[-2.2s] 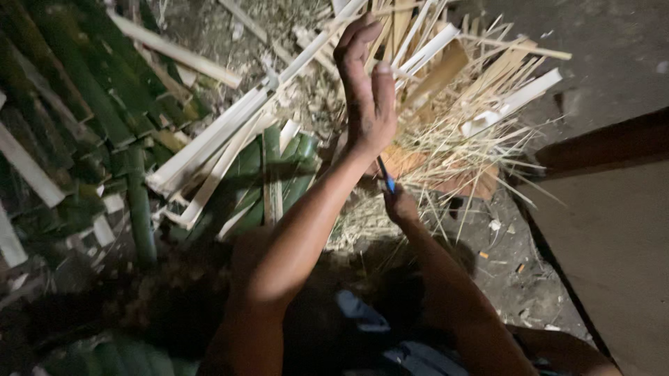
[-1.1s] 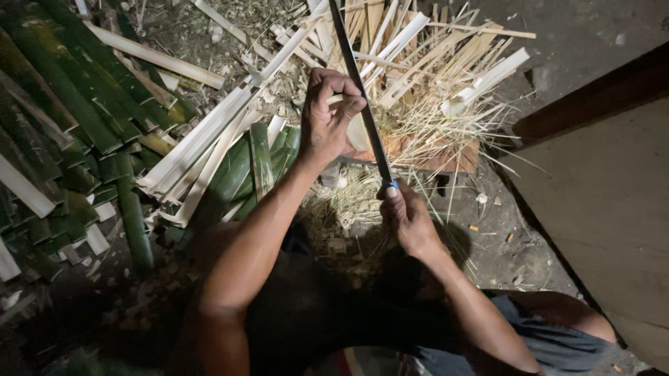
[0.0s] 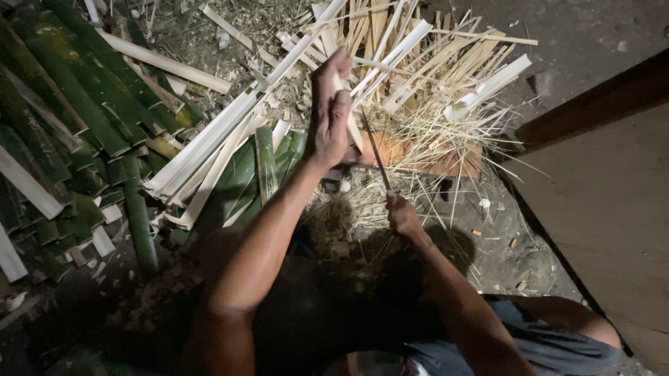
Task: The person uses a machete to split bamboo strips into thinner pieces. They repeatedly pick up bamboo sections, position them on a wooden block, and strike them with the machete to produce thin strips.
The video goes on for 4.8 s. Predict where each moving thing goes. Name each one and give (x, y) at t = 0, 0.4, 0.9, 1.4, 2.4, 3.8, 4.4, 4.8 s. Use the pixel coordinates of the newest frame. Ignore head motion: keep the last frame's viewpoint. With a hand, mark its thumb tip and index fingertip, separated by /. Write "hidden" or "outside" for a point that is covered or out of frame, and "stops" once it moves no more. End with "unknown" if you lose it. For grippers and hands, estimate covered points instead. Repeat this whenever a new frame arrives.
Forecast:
machete with blue handle: (373, 146) (363, 124) (363, 104) (371, 143) (378, 148) (354, 126) (361, 141) (355, 137)
green and pale bamboo slat: (349, 115) (348, 115) (344, 103) (344, 111) (327, 88) (337, 114) (332, 115) (328, 112)
left hand: (339, 90)/(343, 64) (364, 88)/(357, 86) (366, 83)/(355, 77) (342, 76)/(315, 62) (348, 109)/(335, 91) (320, 77)/(333, 79) (316, 74)/(327, 93) (301, 68)/(316, 88)
right hand: (389, 191)/(390, 203) (377, 199)/(374, 208) (376, 183)/(371, 195) (377, 188)/(375, 204) (394, 199)/(392, 205) (363, 189)/(359, 200) (373, 190)/(370, 202) (363, 191)/(362, 203)

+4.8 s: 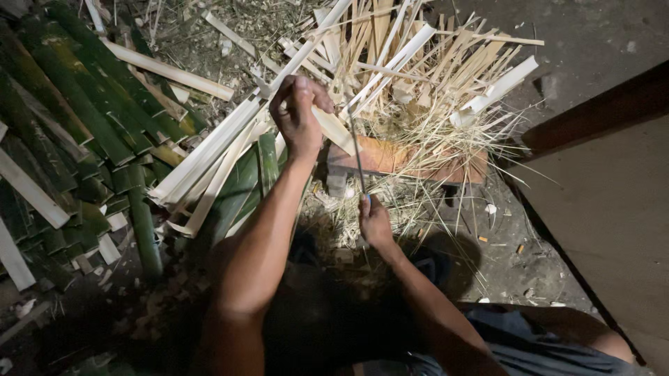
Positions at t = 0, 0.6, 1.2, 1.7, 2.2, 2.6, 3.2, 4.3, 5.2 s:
machete with blue handle: (355, 144) (356, 116) (354, 133) (376, 164) (357, 156) (306, 163) (226, 201) (264, 174) (438, 130)
green and pale bamboo slat: (327, 123) (344, 113) (331, 109) (340, 99) (306, 86) (222, 134) (91, 138) (74, 137) (74, 137)
green bamboo slat with tan streak: (268, 169) (268, 169) (268, 169) (268, 169) (268, 169) (268, 169) (268, 169) (239, 198) (398, 159)
left hand: (299, 80)/(315, 99) (358, 91)/(336, 75) (336, 81)/(306, 68) (359, 126)/(350, 116) (331, 158)/(321, 136) (283, 197)/(259, 185) (162, 200)/(158, 200) (270, 205)/(256, 202) (411, 157)/(390, 111)
right hand: (364, 198)/(363, 210) (377, 204)/(373, 215) (365, 193)/(363, 205) (383, 206)/(382, 220) (380, 206)/(379, 218) (343, 205)/(347, 220) (281, 234)/(293, 243) (301, 220)/(308, 222) (432, 224)/(436, 209)

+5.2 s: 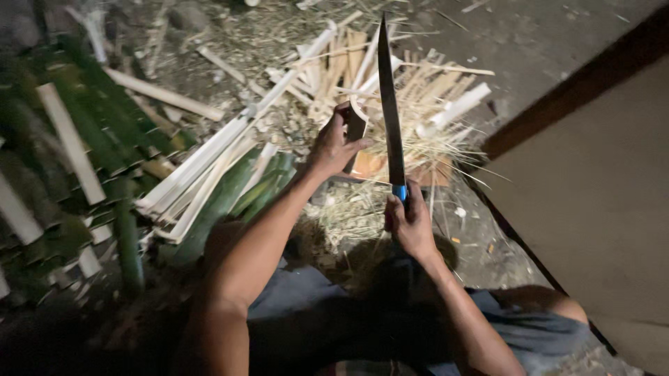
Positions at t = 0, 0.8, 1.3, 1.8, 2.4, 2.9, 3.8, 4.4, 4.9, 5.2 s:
machete with blue handle: (391, 115) (398, 96) (400, 90) (378, 72) (401, 64) (355, 112) (355, 145) (352, 159) (352, 177) (348, 160)
green bamboo slat with tan streak: (354, 134) (378, 143) (382, 138) (380, 123) (386, 128) (369, 141) (366, 145) (342, 96) (336, 96) (322, 94)
left hand: (372, 141)/(353, 104) (359, 135)/(389, 119) (361, 133)/(392, 117) (368, 126)/(373, 111) (368, 134)/(352, 92) (369, 52)/(360, 68) (354, 85)/(360, 77) (350, 77)/(358, 63) (348, 77)/(348, 60) (324, 82)/(335, 81)
right hand: (392, 197)/(395, 184) (401, 179)/(403, 161) (404, 178)/(405, 163) (428, 180)/(430, 143) (429, 151)/(433, 145) (392, 153)/(399, 152) (371, 183)/(379, 181) (355, 182)/(363, 175) (347, 188)/(355, 180) (345, 176)/(347, 182)

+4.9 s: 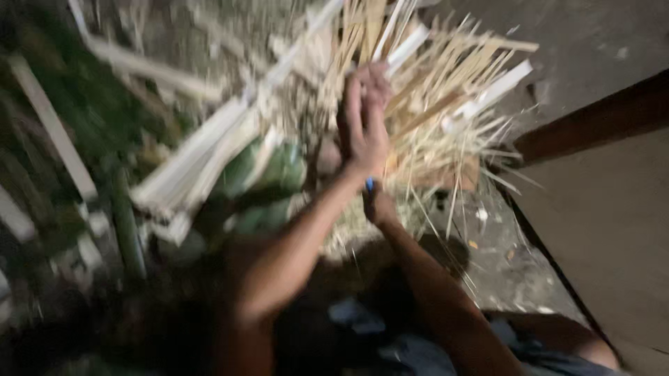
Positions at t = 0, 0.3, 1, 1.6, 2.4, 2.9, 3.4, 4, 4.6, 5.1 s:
machete with blue handle: (368, 180) (365, 164) (370, 157) (363, 167) (382, 147) (375, 115) (366, 129) (347, 112) (364, 152) (361, 116)
green bamboo slat with tan streak: (364, 115) (347, 113) (354, 103) (346, 90) (358, 132) (359, 133) (353, 130) (334, 130) (346, 128) (345, 130)
left hand: (382, 94)/(383, 71) (351, 96)/(364, 94) (362, 87)/(366, 87) (359, 65)/(345, 37) (369, 95)/(360, 89) (381, 110)/(368, 102) (360, 95)/(348, 89) (332, 93)/(327, 93) (351, 104)/(345, 79) (354, 102)/(335, 99)
right hand: (362, 192)/(372, 183) (362, 182)/(363, 188) (366, 168)/(377, 158) (382, 215)/(389, 205) (396, 215)/(409, 206) (395, 210)/(385, 217) (385, 202)/(380, 214) (368, 200)/(360, 206) (381, 204)/(375, 218) (369, 200)/(365, 210)

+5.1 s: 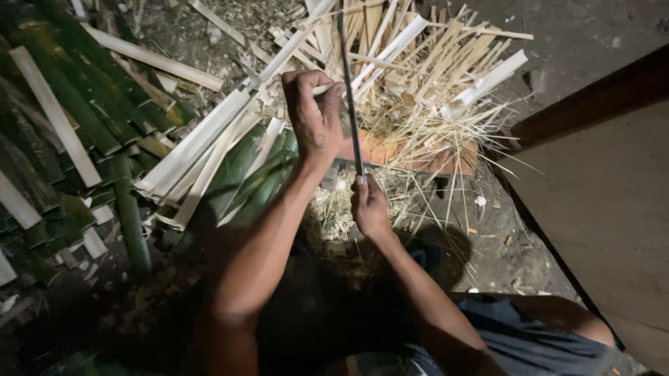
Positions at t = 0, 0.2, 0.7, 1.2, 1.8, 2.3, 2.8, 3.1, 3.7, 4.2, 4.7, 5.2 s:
machete with blue handle: (350, 102) (363, 151) (357, 147) (358, 148) (370, 160) (347, 120) (336, 121) (355, 156) (362, 150) (363, 144) (366, 160) (298, 154)
green bamboo slat with tan streak: (334, 113) (334, 116) (334, 120) (359, 208) (340, 115) (332, 124) (316, 126) (321, 120) (334, 112) (323, 109) (315, 63) (205, 114)
left hand: (342, 84)/(323, 82) (338, 81)/(322, 79) (347, 101)/(334, 96) (366, 172)/(369, 170) (344, 91)/(346, 81) (302, 82)/(326, 82) (290, 90)/(317, 98) (299, 99)/(299, 72) (348, 96)/(318, 75) (326, 88)/(293, 73) (323, 98)/(313, 89) (264, 176)/(232, 163)
right hand: (362, 185)/(357, 195) (373, 188)/(373, 200) (369, 191)/(366, 202) (360, 202)/(365, 202) (379, 202)/(382, 210) (362, 195)/(358, 207) (365, 205)/(359, 216) (370, 201)/(372, 214) (369, 191)/(370, 207) (371, 188)/(366, 202) (375, 202)/(371, 207) (334, 198)/(337, 213)

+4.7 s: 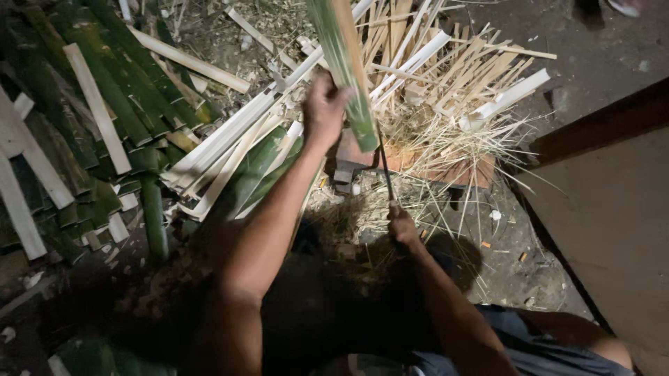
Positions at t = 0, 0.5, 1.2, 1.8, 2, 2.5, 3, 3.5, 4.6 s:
machete with blue handle: (384, 162) (318, 150) (243, 174) (256, 151) (270, 164) (316, 154) (363, 148) (428, 139) (446, 102)
green bamboo slat with tan streak: (344, 63) (236, 104) (56, 138) hidden hidden hidden hidden hidden hidden
dark green bamboo slat: hidden hidden hidden hidden hidden (270, 155) (326, 91) (395, 116) (421, 143)
left hand: (349, 96)/(339, 88) (284, 168)/(256, 153) (113, 173)/(113, 175) (268, 193)/(258, 188) (292, 211)/(277, 199) (273, 178)/(249, 166) (343, 114)/(316, 81) (410, 137)/(396, 96) (406, 132)/(436, 116)
right hand: (389, 204)/(384, 209) (350, 195)/(351, 211) (288, 213)/(293, 215) (292, 201)/(303, 203) (298, 207)/(306, 204) (353, 190)/(348, 196) (427, 224)/(423, 208) (436, 215)/(443, 196) (441, 186)/(442, 177)

